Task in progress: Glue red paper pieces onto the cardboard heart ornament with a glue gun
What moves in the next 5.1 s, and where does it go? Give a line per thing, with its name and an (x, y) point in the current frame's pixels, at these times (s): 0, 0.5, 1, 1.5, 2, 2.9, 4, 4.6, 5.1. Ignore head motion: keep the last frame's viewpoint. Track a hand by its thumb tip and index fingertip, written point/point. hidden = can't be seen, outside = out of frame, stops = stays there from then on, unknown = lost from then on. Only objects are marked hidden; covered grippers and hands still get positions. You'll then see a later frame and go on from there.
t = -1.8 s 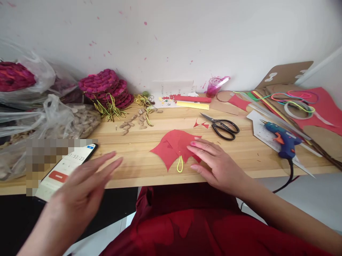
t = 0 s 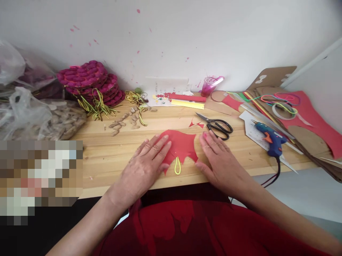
cardboard heart ornament with red paper and yellow loop: (178, 146) (178, 147) (167, 145) (177, 146) (175, 147) (173, 150) stops
left hand: (166, 163)/(171, 144) (175, 176)/(173, 148) (173, 171)/(172, 147) (169, 169)/(169, 146) (154, 163)/(157, 159) (173, 124)/(173, 127) (169, 117)/(171, 113) (173, 123)/(175, 114) (168, 118)/(171, 111)
right hand: (194, 163)/(199, 138) (181, 173)/(183, 147) (160, 164)/(168, 131) (198, 166)/(197, 143) (193, 145)/(198, 129) (194, 139)/(200, 125) (175, 112)/(173, 113) (177, 116)/(176, 117) (178, 109)/(174, 110)

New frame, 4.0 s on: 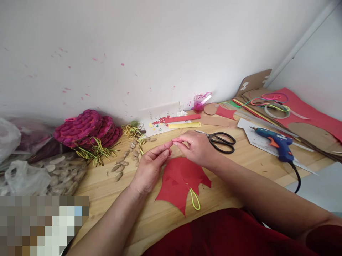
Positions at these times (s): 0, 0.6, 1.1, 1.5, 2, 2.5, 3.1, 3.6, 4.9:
left hand: (171, 151)/(171, 143) (176, 156)/(176, 144) (171, 154)/(171, 143) (174, 156)/(174, 145) (171, 152)/(171, 144) (168, 149)/(168, 146) (171, 153)/(172, 147) (180, 162)/(178, 143) (170, 150)/(168, 148)
right hand: (175, 142)/(173, 142) (178, 144)/(177, 145) (178, 140)/(175, 142) (180, 141)/(179, 148) (179, 142)/(179, 144) (184, 141)/(177, 142) (178, 145)/(176, 147) (181, 141)/(182, 144) (174, 148)/(170, 147)

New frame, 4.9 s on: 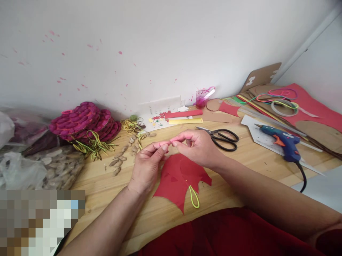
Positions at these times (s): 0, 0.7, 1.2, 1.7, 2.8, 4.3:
left hand: (169, 145)/(167, 143) (171, 147)/(169, 144) (171, 146)/(171, 145) (170, 146)/(170, 149) (167, 144)/(168, 142) (173, 163)/(168, 144)
right hand: (174, 143)/(170, 143) (174, 144)/(171, 144) (171, 145)/(171, 147) (172, 146)/(171, 145) (173, 142)/(172, 141) (176, 174)/(177, 154)

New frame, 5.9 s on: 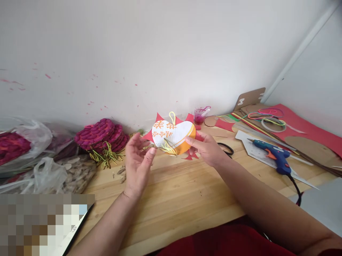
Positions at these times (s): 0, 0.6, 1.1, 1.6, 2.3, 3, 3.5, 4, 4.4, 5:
cardboard heart ornament with red paper and yellow loop: (173, 136) (161, 146) (171, 140) (166, 144) (157, 146) (149, 142) (153, 141) (157, 142) (155, 142) (154, 143)
black scissors: (224, 149) (224, 149) (224, 149) (224, 149) (215, 150) (195, 153) (178, 158) stops
left hand: (155, 149)/(140, 134) (168, 153)/(163, 143) (164, 151)/(163, 148) (165, 152)/(163, 146) (162, 150)/(156, 140) (153, 146)/(146, 135) (158, 148)/(151, 139) (160, 150)/(154, 141) stops
right hand: (184, 138)/(184, 139) (172, 153)/(172, 148) (178, 144)/(177, 140) (169, 154)/(171, 158) (219, 152)/(222, 152) (186, 150)/(191, 160) (167, 162)/(172, 166) (169, 157)/(174, 166) (169, 157)/(177, 164) (169, 158)/(179, 165)

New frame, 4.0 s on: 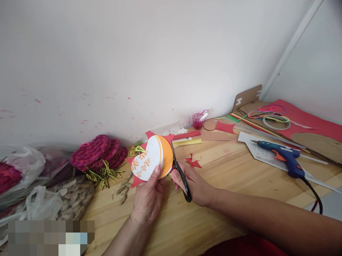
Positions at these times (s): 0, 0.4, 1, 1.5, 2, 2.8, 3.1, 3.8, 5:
left hand: (159, 164)/(152, 154) (160, 165)/(151, 154) (159, 166)/(149, 154) (157, 165)/(148, 154) (156, 165)/(146, 154) (154, 165)/(145, 153) (155, 164)/(146, 153) stops
right hand: (168, 173)/(175, 181) (169, 173)/(178, 179) (169, 174)/(180, 180) (168, 175)/(181, 180) (168, 176)/(179, 180) (171, 172)/(182, 178) (171, 173)/(181, 180) (174, 166)/(183, 174) (173, 168)/(186, 174)

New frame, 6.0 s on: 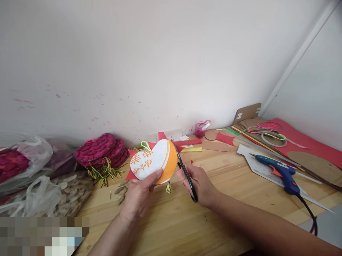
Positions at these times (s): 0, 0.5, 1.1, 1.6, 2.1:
left hand: (162, 168)/(155, 159) (161, 168)/(154, 156) (160, 168)/(153, 155) (157, 167)/(151, 156) (153, 162)/(147, 153)

